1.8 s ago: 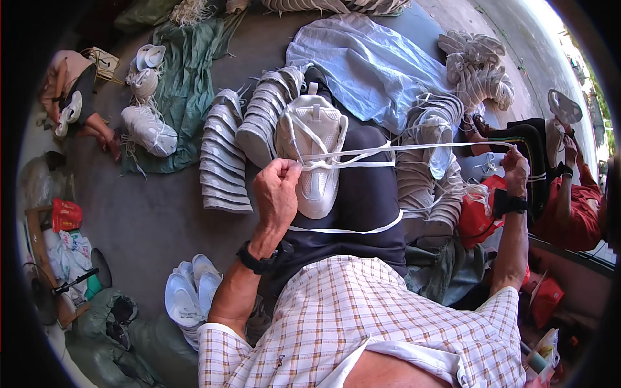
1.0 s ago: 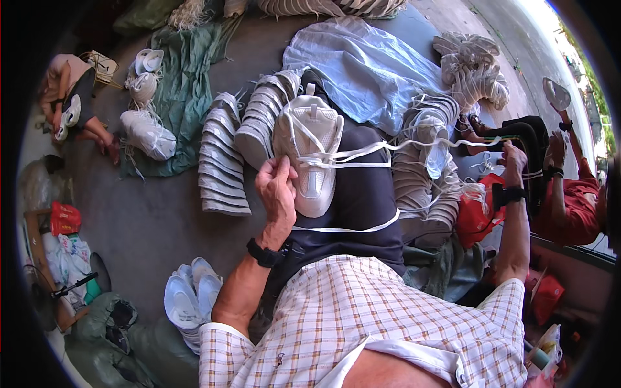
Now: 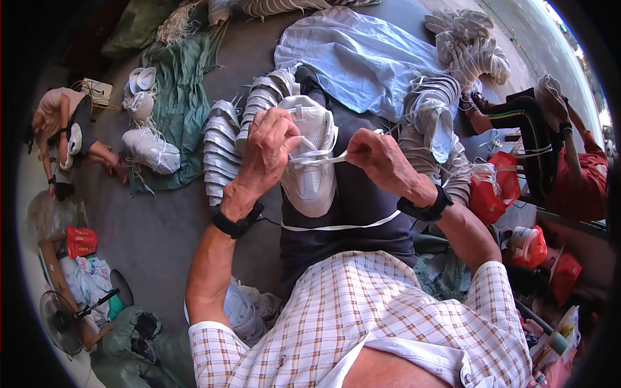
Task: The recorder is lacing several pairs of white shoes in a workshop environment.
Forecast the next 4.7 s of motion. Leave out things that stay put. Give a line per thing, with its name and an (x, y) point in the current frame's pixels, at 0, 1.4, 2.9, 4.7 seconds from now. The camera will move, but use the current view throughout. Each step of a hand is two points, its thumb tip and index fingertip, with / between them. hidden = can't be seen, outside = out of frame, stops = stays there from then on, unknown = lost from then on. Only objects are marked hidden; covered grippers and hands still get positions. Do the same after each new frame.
white shoelace: (318, 158) (304, 157) (307, 155) (307, 150)
left hand: (297, 140)/(293, 134) (264, 151)/(264, 135) (287, 148)/(276, 153) (249, 149)/(260, 148)
right hand: (350, 155)/(353, 150) (323, 158)/(319, 149) (340, 157)/(341, 151) (472, 112)/(469, 107)

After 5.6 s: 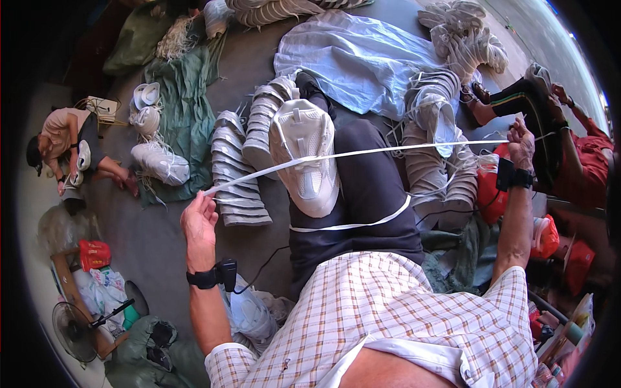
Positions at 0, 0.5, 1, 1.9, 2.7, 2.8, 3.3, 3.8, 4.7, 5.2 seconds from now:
white sneaker: (305, 158) (307, 157) (308, 157) (307, 158) (307, 158) (306, 158) (316, 161) (317, 161) (313, 160) (311, 162)
left hand: (202, 194)/(208, 193) (134, 194)/(138, 190) (117, 255)/(118, 254) (266, 154)/(275, 157) (292, 160)/(288, 160) (286, 160)/(282, 161) (297, 165)/(295, 156) (310, 148)/(308, 150) (292, 139)/(288, 141) (290, 133)/(288, 131)
right hand: (520, 118)/(515, 116) (516, 111)/(516, 113) (338, 150)/(335, 147) (330, 157)/(334, 154) (335, 157)/(333, 153) (337, 159)/(329, 147) (340, 157)/(341, 151) (327, 150)/(331, 148) (315, 140)/(312, 138) (313, 145)/(310, 142)

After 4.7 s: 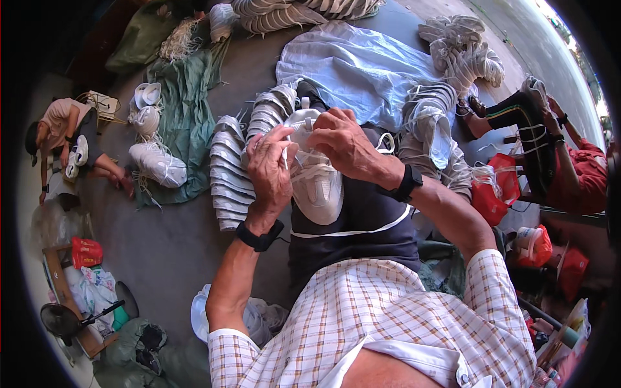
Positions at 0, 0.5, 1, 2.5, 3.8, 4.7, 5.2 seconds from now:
white shoelace: (314, 170) (309, 171) (325, 160) (342, 163) (331, 158) stops
left hand: (295, 145)/(291, 147) (293, 139)/(291, 138) (293, 134)/(291, 135) (326, 158)/(327, 154) (295, 156)/(279, 149) (297, 164)/(288, 178) (283, 167)/(287, 174)
right hand: (317, 147)/(314, 146) (315, 152)/(313, 149) (449, 100)/(450, 100) (509, 101)/(499, 89) (513, 117)/(509, 119) (499, 128)/(495, 132) (495, 132)/(492, 134)

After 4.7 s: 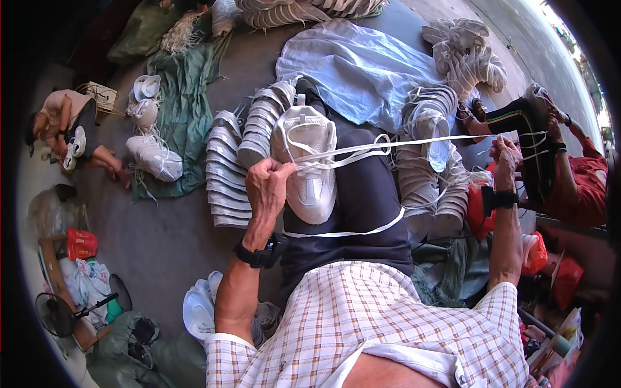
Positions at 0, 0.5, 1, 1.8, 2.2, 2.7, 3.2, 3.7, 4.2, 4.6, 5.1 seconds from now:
white shoelace: (328, 158) (330, 159) (330, 159) (331, 159) (332, 157) (321, 157) (319, 156) (304, 157) (311, 157) (323, 158) (317, 163)
left hand: (294, 161)/(284, 175) (279, 163)/(284, 171) (293, 168)/(288, 164) (306, 156)/(288, 158) (294, 156)/(288, 152) (300, 142)/(302, 131) (279, 137)/(277, 133) (108, 167)/(105, 167) (273, 154)/(258, 126) (315, 165)/(307, 136) (294, 162)/(292, 158)
right hand: (501, 135)/(497, 138) (497, 138)/(494, 140) (496, 145)/(494, 146) (502, 143)/(500, 145) (513, 145)/(511, 147) (341, 167)/(346, 163) (345, 165)/(345, 161) (335, 164)/(331, 147) (350, 159)/(350, 155) (380, 151)/(372, 148) (379, 160)/(377, 155)

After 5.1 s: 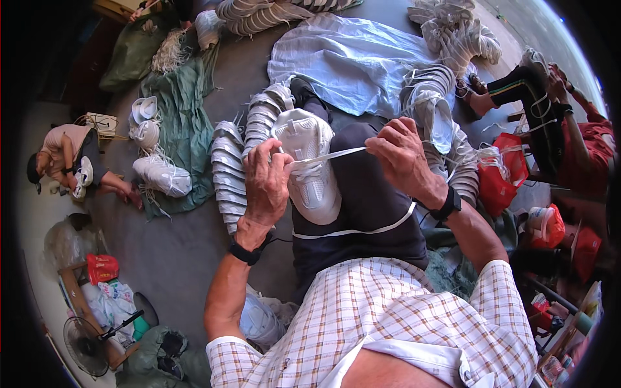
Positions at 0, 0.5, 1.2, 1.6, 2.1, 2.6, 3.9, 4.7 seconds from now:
white sneaker: (309, 166) (301, 165) (299, 163) (308, 163) (312, 156) (307, 156) (297, 158) (302, 162)
white shoelace: (312, 162) (305, 158) (303, 155) (313, 156) (313, 150) (307, 152) (296, 157) (304, 161)
left hand: (291, 164)/(288, 160) (282, 159)/(276, 160) (270, 157)/(263, 165) (270, 169)/(275, 174) (257, 165)/(264, 163) (203, 208)/(206, 206) (216, 185)/(218, 180) (261, 164)/(269, 165)
right hand: (375, 150)/(371, 145) (392, 129)/(382, 125) (415, 109)/(413, 105) (436, 105)/(433, 102) (473, 107)/(473, 103) (493, 127)/(492, 122) (328, 142)/(330, 142) (329, 147)/(334, 146)

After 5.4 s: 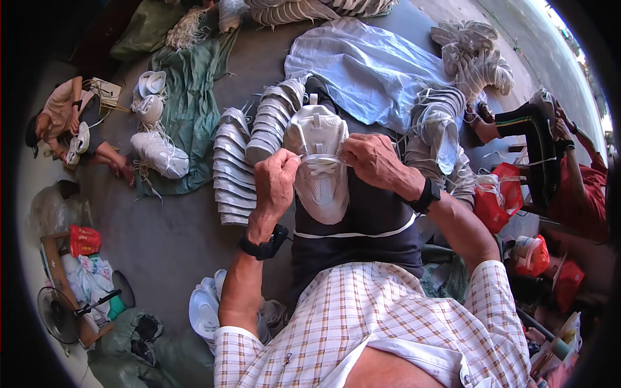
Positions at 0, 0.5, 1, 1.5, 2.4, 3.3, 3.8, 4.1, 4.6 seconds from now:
white shoelace: (319, 162) (322, 164) (324, 169) (322, 160) (321, 166) (316, 168) (363, 167) (333, 166) (332, 166)
left hand: (297, 158)/(296, 166) (297, 161)/(303, 147) (307, 163)/(304, 158) (306, 154)/(303, 151) (302, 131)/(301, 134) (292, 125)/(297, 129) (291, 124)/(296, 131) (302, 129)/(301, 135) (300, 158)/(300, 155)
right hand: (348, 155)/(351, 155) (348, 156)/(339, 142) (343, 162)/(345, 156) (331, 152)/(333, 149) (334, 149)/(334, 147) (327, 154)/(324, 149) (304, 182)/(297, 169) (282, 217)/(283, 209) (286, 230)/(287, 221)

